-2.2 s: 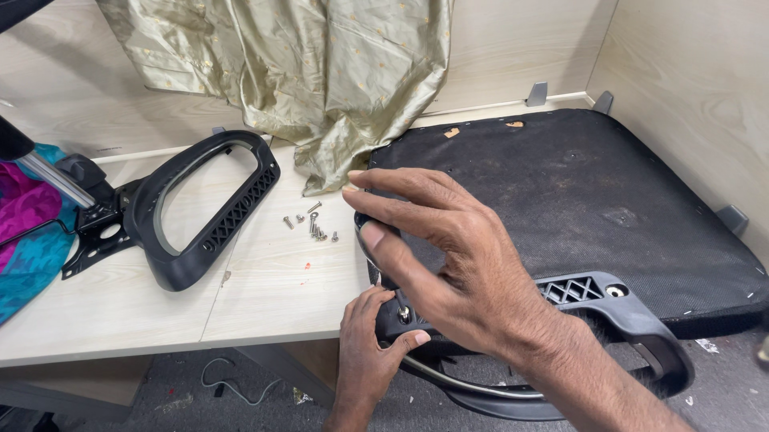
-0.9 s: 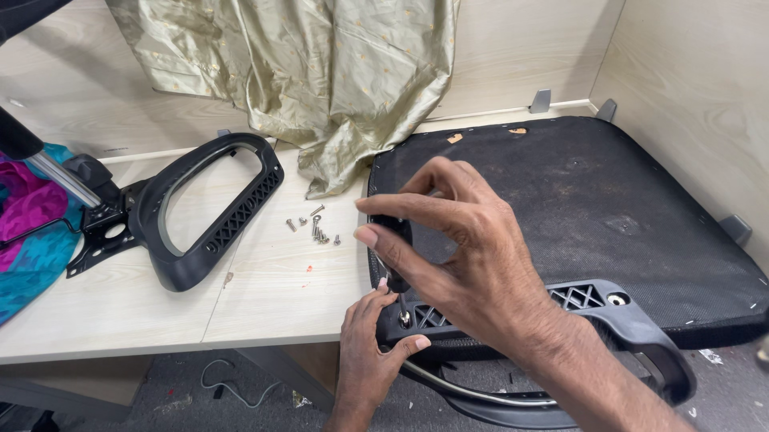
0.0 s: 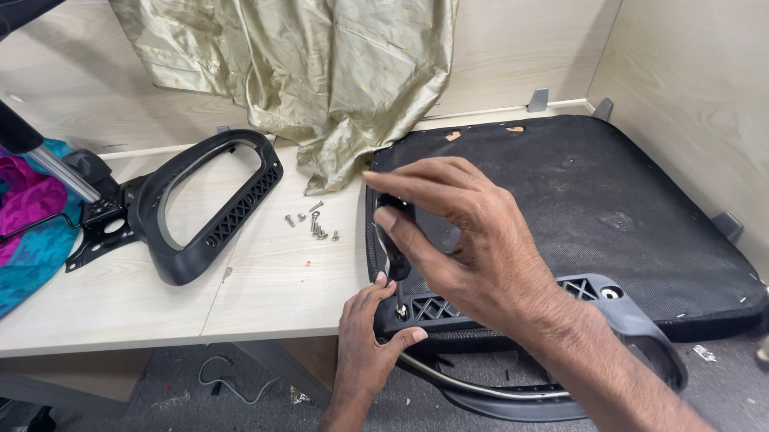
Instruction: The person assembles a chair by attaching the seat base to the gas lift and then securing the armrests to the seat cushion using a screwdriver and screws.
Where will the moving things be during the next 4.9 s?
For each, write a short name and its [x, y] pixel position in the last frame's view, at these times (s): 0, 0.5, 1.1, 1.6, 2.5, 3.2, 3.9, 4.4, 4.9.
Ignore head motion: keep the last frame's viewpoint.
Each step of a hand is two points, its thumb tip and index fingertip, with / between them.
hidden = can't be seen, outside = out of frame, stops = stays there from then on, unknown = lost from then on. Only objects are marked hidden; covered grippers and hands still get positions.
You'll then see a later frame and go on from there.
right hand: [383, 222]/[372, 190] [365, 235]/[357, 186] [361, 235]/[371, 204] [361, 239]/[368, 204] [358, 232]/[363, 201] [382, 217]/[359, 200] [376, 233]/[373, 206] [373, 231]/[372, 204] [386, 238]/[381, 209]

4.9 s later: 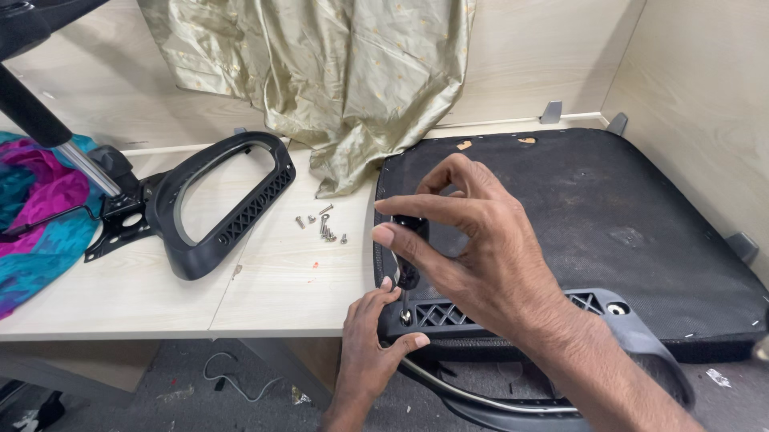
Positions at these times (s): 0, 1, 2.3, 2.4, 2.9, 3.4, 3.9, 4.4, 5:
black-handled screwdriver: [407, 259] [395, 249] [390, 250] [392, 249] [383, 260] [385, 253] [387, 257] stops
silver screw: [406, 316] [387, 305] [387, 309] [386, 311] [380, 320] stops
right hand: [392, 244]/[389, 216] [394, 213]/[383, 185] [382, 228]/[379, 187] [372, 232]/[374, 180] [378, 235]/[370, 192] [384, 223]/[378, 177] [383, 227]/[372, 191] [380, 228]/[370, 193] [380, 233]/[375, 200]

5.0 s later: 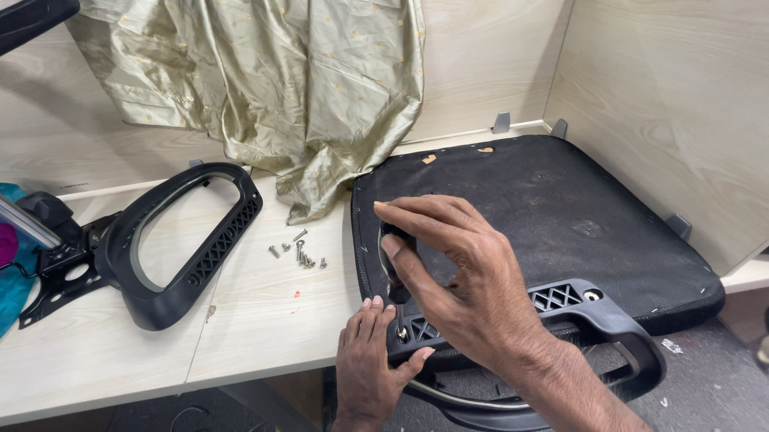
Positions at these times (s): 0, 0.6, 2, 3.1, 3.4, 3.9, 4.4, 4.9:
right hand: [389, 248]/[378, 216] [366, 263]/[363, 217] [391, 251]/[376, 221] [393, 244]/[383, 214] [372, 265]/[381, 221] [376, 256]/[377, 212] [377, 258]/[379, 225] [381, 260]/[383, 234]

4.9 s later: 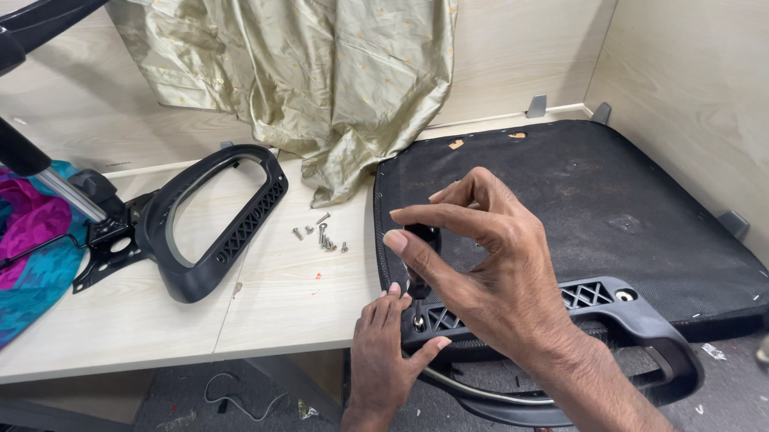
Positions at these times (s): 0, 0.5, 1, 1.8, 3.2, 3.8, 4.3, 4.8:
right hand: [397, 249]/[401, 223] [402, 242]/[409, 220] [407, 238]/[403, 217] [413, 244]/[398, 220] [398, 250]/[401, 213] [428, 239]/[402, 210] [413, 236]/[401, 210] [415, 242]/[404, 208]

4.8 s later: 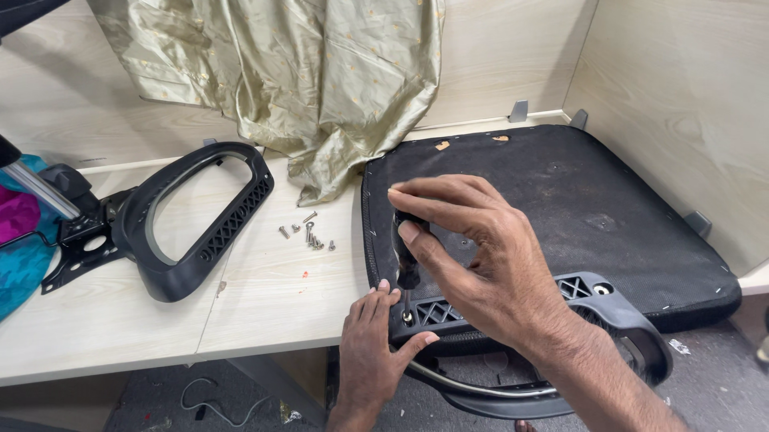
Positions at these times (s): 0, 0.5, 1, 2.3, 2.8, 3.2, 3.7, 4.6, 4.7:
left hand: [439, 341]/[395, 296] [438, 342]/[397, 298] [439, 342]/[398, 301] [435, 344]/[400, 297] [413, 326]/[396, 324] [419, 319]/[398, 317] [411, 312]/[398, 321] [419, 305]/[408, 317] [417, 306]/[408, 318]
right hand: [400, 237]/[390, 204] [395, 235]/[380, 205] [377, 249]/[366, 215] [371, 264]/[396, 231] [372, 260]/[367, 228] [353, 275]/[378, 248] [374, 278]/[353, 247] [373, 280]/[385, 232] [367, 274]/[370, 234]

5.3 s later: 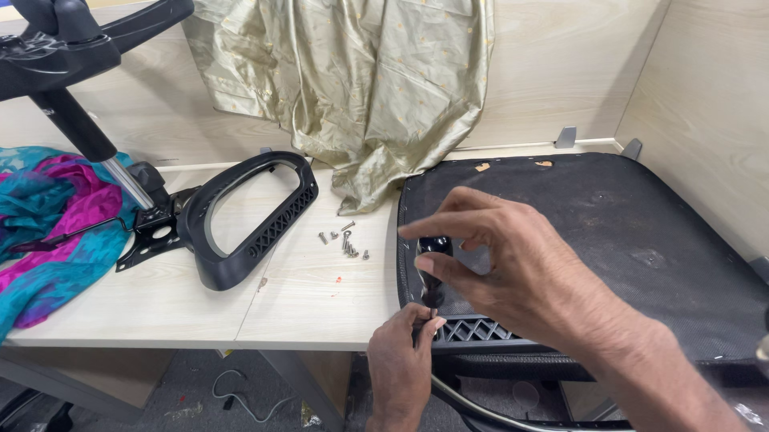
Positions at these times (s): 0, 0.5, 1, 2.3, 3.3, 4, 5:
black-handled screwdriver: [434, 272] [422, 278] [425, 274] [432, 272] [426, 265] [442, 261] [419, 267]
left hand: [441, 319]/[436, 321] [435, 319]/[435, 317] [447, 314]/[424, 312] [453, 359]/[410, 303] [451, 355]/[417, 311] [455, 360]/[416, 316] [449, 353]/[390, 309]
right hand: [419, 270]/[398, 237] [408, 275]/[385, 241] [385, 276]/[421, 243] [420, 253]/[393, 223] [413, 266]/[395, 212] [407, 245]/[443, 232] [388, 256]/[388, 236]

